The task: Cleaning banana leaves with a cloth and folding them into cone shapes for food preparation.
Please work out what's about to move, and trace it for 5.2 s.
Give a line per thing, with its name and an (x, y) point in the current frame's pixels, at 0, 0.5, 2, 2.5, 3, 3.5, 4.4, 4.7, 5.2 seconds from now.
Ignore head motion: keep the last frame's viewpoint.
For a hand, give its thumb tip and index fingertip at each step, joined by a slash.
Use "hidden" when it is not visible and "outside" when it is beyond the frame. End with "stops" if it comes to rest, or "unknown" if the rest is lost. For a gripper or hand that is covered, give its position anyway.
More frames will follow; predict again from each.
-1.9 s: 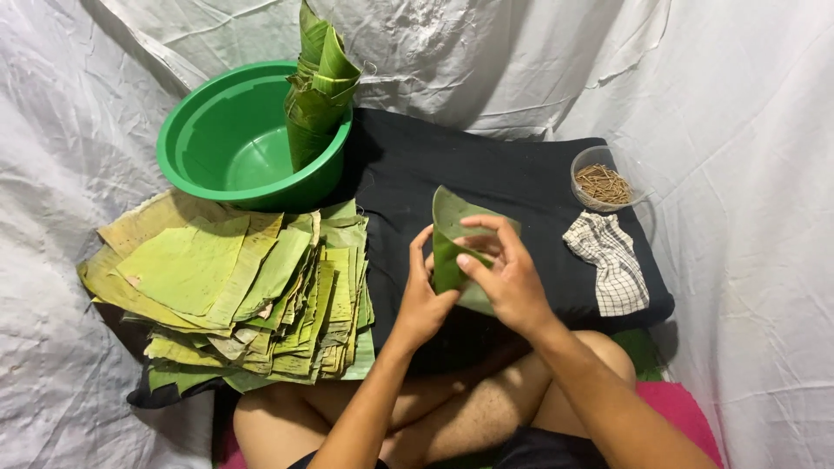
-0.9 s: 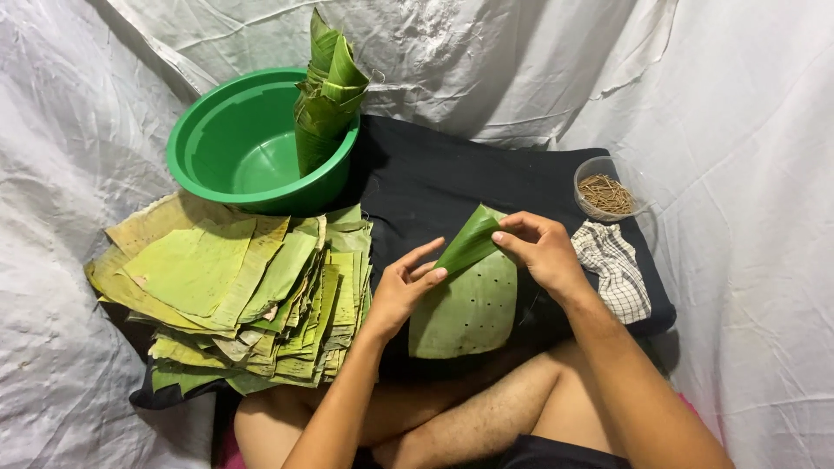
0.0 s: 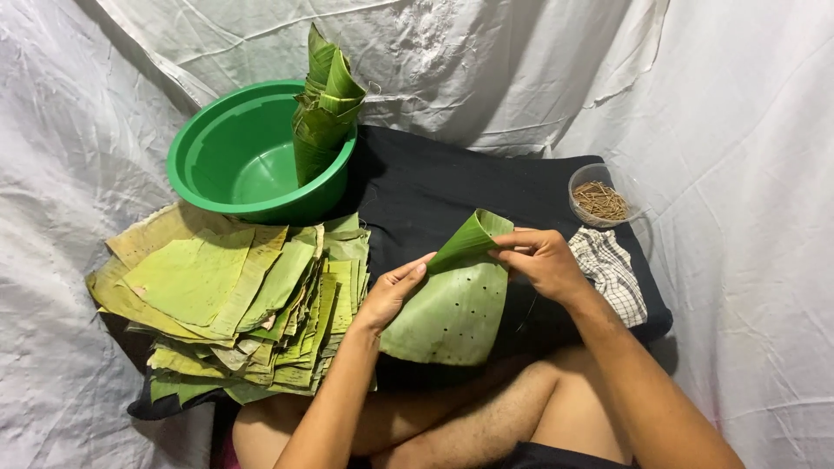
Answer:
green banana leaf with small holes: (452, 290) (458, 291) (456, 291) (466, 289) (456, 298) (460, 286) (479, 287) stops
right hand: (499, 257)/(487, 244) (507, 254)/(499, 243) (515, 256)/(507, 247) (490, 275)/(485, 262) (508, 282)/(492, 286) (520, 247)/(503, 243) (501, 276)/(489, 245) (507, 279)/(493, 262) (506, 281)/(497, 253)

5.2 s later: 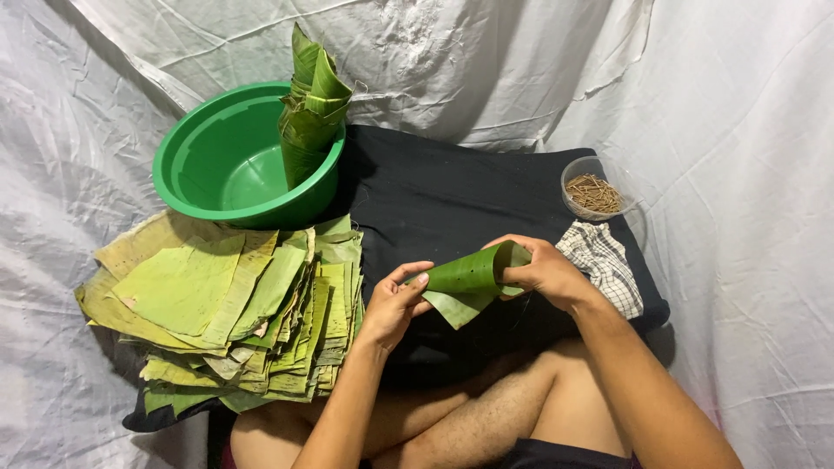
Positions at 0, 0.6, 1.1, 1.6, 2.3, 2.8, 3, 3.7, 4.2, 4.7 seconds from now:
green banana leaf with small holes: (469, 279) (482, 269) (460, 250) (464, 251) (464, 263) (464, 261) (463, 257) (447, 266) (443, 253) (450, 254)
left hand: (422, 280)/(425, 269) (444, 290)/(450, 274) (440, 290)/(447, 273) (468, 292)/(451, 290) (452, 271)/(446, 265) (454, 272)/(457, 258) (451, 267)/(445, 267) (440, 267)/(444, 257) (455, 263)/(449, 256) (447, 270)/(441, 246)
right hand: (495, 279)/(485, 250) (506, 239)/(501, 224) (456, 302)/(463, 260) (474, 274)/(470, 261) (471, 279)/(462, 265) (470, 287)/(466, 266) (471, 283)/(467, 268) (461, 289)/(454, 243) (464, 278)/(453, 237) (490, 267)/(485, 254)

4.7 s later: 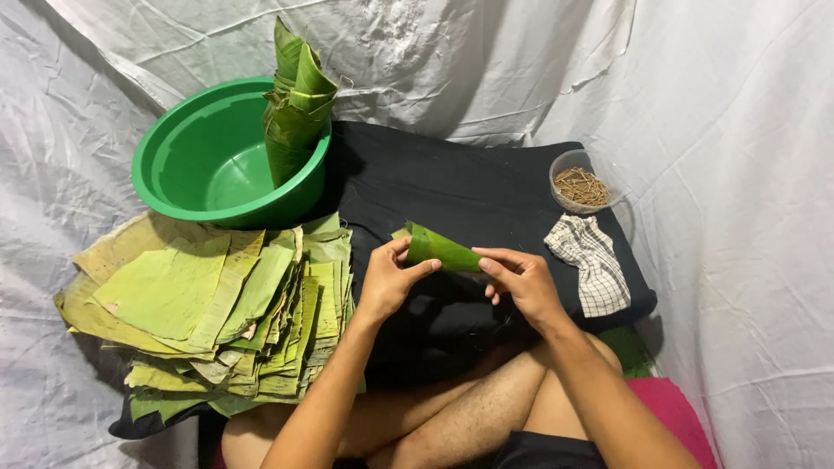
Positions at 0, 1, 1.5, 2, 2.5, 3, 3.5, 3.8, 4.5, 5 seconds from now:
green banana leaf with small holes: (442, 250) (482, 249) (544, 217) (550, 206) (546, 210) (539, 211) (537, 212) (545, 212) (544, 221) (538, 222)
small wooden pin: hidden hidden hidden hidden hidden hidden (563, 207) (567, 217) (558, 225) (553, 231)
left hand: (440, 267)/(433, 242) (480, 266)/(474, 244) (544, 233)/(540, 215) (547, 218)/(543, 204) (541, 221)/(539, 208) (537, 222)/(531, 208) (540, 223)/(531, 208) (542, 227)/(533, 212) (539, 236)/(528, 227) (529, 228)/(519, 221)
right hand: (483, 262)/(478, 250) (517, 267)/(513, 252) (584, 238)/(579, 223) (607, 207)/(606, 201) (576, 193)/(577, 193) (579, 187)/(583, 185) (577, 214)/(569, 203) (578, 217)/(575, 214) (569, 223)/(566, 226) (558, 232)/(554, 232)

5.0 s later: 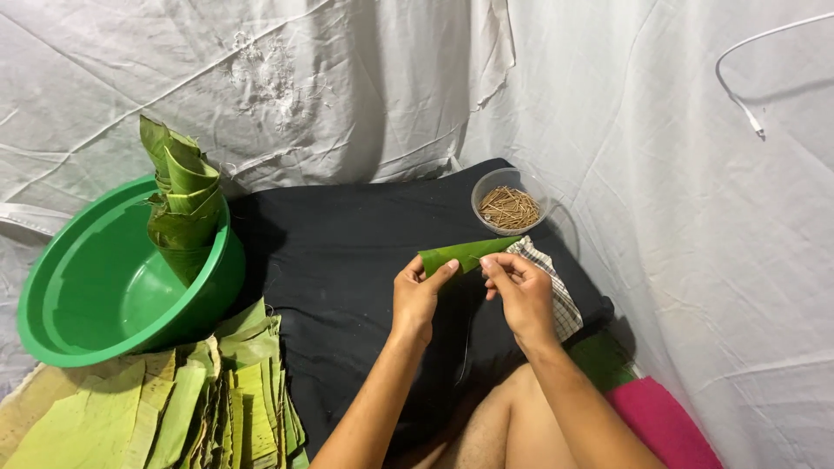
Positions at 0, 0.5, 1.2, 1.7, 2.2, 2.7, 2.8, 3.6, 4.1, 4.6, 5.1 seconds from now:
green banana leaf with small holes: (464, 255) (462, 262) (457, 263) (455, 267) (452, 268) (449, 269) (449, 271) (420, 269) (377, 287) (341, 311) (358, 328)
small wooden pin: (480, 262) (480, 263) (474, 267) (470, 271) (469, 271) (464, 273) (464, 274) hidden hidden hidden hidden
left hand: (456, 264)/(447, 256) (456, 272)/(451, 268) (453, 280)/(448, 274) (451, 282)/(447, 278) (449, 286)/(440, 275) (447, 287)/(440, 275) (444, 288)/(437, 276) (428, 282)/(371, 229) (379, 300)/(379, 289) (348, 334)/(341, 315) (360, 351)/(343, 320)
right hand: (484, 263)/(482, 262) (487, 257)/(486, 263) (481, 259)/(478, 266) (474, 264)/(473, 270) (474, 263)/(476, 265) (467, 267)/(471, 269) (465, 270)/(470, 270) (435, 292)/(438, 269) (393, 310)/(395, 297) (356, 339)/(359, 320) (360, 350)/(358, 320)

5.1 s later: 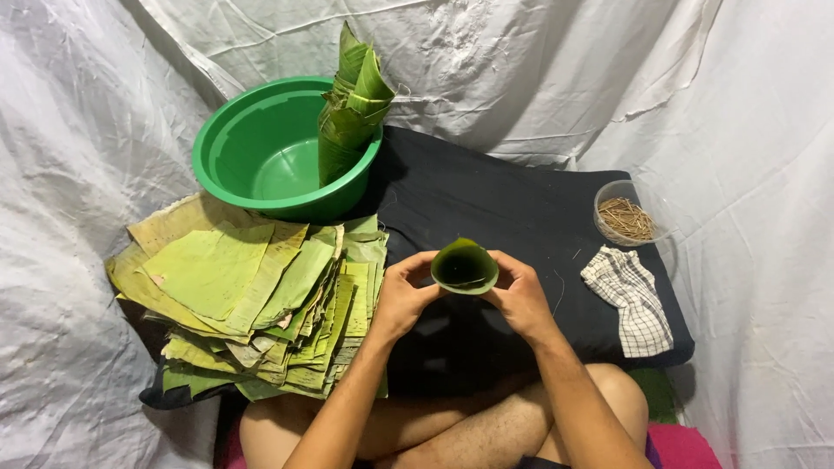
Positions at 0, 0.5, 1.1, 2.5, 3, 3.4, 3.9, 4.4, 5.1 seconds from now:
green banana leaf with small holes: (464, 268) (464, 244) (462, 254) (463, 256) (465, 253) (460, 247) (425, 223) (331, 113) (343, 143)
left hand: (459, 289)/(453, 257) (466, 287)/(456, 257) (460, 269)/(434, 255) (452, 255)/(460, 277) (454, 252)/(459, 276) (468, 287)/(453, 266) (408, 256)/(399, 217) (320, 150)/(312, 121) (324, 167)/(321, 137)
right hand: (460, 287)/(466, 262) (465, 285)/(469, 264) (470, 274)/(471, 266) (474, 278)/(469, 246) (472, 278)/(469, 247) (474, 281)/(486, 253) (417, 253)/(429, 234) (331, 138)/(340, 116) (360, 167)/(365, 141)

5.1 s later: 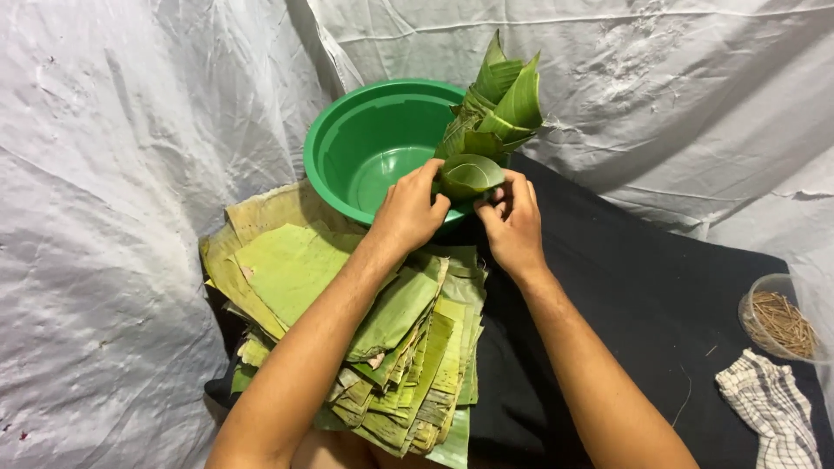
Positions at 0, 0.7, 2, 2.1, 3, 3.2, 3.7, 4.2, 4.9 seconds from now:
left hand: (439, 200)/(441, 165) (426, 202)/(430, 158) (462, 369)/(433, 311) (476, 369)/(442, 298) (478, 361)/(438, 289) (477, 357)/(432, 288) (473, 343)/(441, 284) (470, 378)/(439, 329) (463, 382)/(442, 333)
right hand: (477, 207)/(490, 179) (490, 292)/(498, 270) (490, 335)/(485, 342) (488, 344)/(485, 345) (479, 328)/(480, 329) (488, 326)/(486, 330) (487, 338)/(487, 336) (489, 347)/(487, 341) (478, 339)/(478, 338)

